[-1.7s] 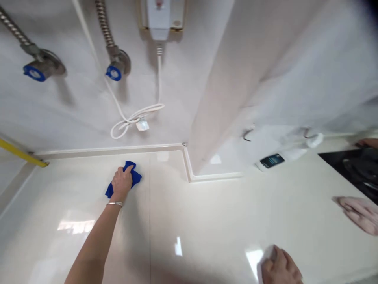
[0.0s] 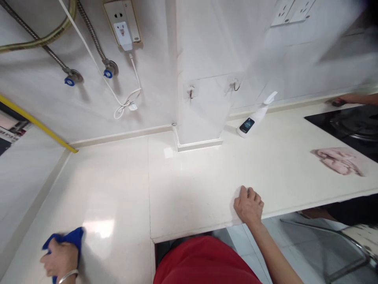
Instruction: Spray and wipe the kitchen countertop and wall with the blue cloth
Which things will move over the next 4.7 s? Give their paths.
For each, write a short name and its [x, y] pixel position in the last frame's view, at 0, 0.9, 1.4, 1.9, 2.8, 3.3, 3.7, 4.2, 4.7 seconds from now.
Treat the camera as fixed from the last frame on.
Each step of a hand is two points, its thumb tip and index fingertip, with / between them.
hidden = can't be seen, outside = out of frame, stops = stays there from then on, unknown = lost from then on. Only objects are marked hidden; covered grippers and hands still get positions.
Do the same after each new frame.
blue cloth: [64, 248] [105, 235] outside [86, 201] [193, 188] [201, 185] [223, 160] [211, 180] [209, 169]
left hand: [65, 241]/[59, 238] [103, 228]/[102, 219] outside [91, 186]/[91, 187] [195, 176]/[191, 175] [199, 180]/[194, 171] [216, 159]/[206, 148] [196, 191]/[206, 190] [191, 167]/[186, 164]

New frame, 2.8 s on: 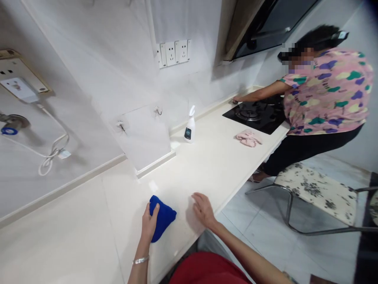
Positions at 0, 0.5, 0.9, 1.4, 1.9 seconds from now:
blue cloth: [161, 217] [166, 210] [175, 177] [176, 197] [171, 188]
left hand: [158, 204]/[156, 202] [161, 207]/[156, 198] [168, 180]/[160, 171] [166, 216]/[175, 210] [153, 195]/[149, 192]
right hand: [194, 204]/[191, 197] [176, 205]/[173, 199] [184, 170]/[188, 158] [187, 212]/[179, 207] [174, 185]/[173, 173]

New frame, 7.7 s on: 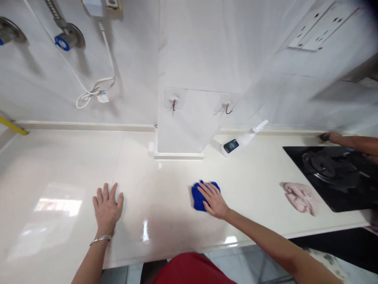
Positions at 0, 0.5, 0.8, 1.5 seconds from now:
blue cloth: [205, 196] [168, 204] [147, 200] [216, 230]
left hand: [121, 194]/[115, 184] [122, 194]/[116, 184] [120, 195]/[116, 184] [85, 237]/[74, 226]
right hand: [203, 202]/[198, 188] [160, 214]/[157, 196] [141, 211]/[138, 194] [213, 240]/[204, 221]

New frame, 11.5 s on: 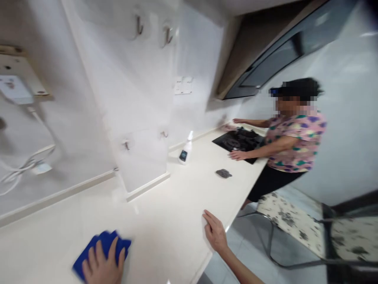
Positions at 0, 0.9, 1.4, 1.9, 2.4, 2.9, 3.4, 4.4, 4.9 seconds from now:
blue cloth: [102, 255] [108, 188] [108, 196] [110, 267] outside [68, 218] [81, 202] [167, 227] outside
left hand: [120, 252]/[115, 236] [117, 189]/[116, 183] [117, 195]/[116, 190] [120, 272]/[122, 252] [86, 280]/[84, 263] [84, 212]/[76, 207] [95, 196]/[88, 192] [174, 235]/[176, 222] outside/[81, 281]

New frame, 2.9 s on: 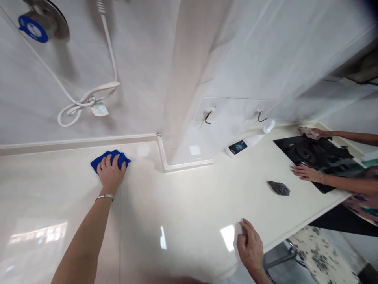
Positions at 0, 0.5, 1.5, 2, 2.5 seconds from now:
blue cloth: [110, 163] [122, 152] [200, 214] [104, 230] [19, 277]
left hand: [124, 163]/[118, 155] [135, 151]/[128, 145] [204, 224]/[212, 215] [116, 237]/[117, 221] [36, 258]/[15, 256]

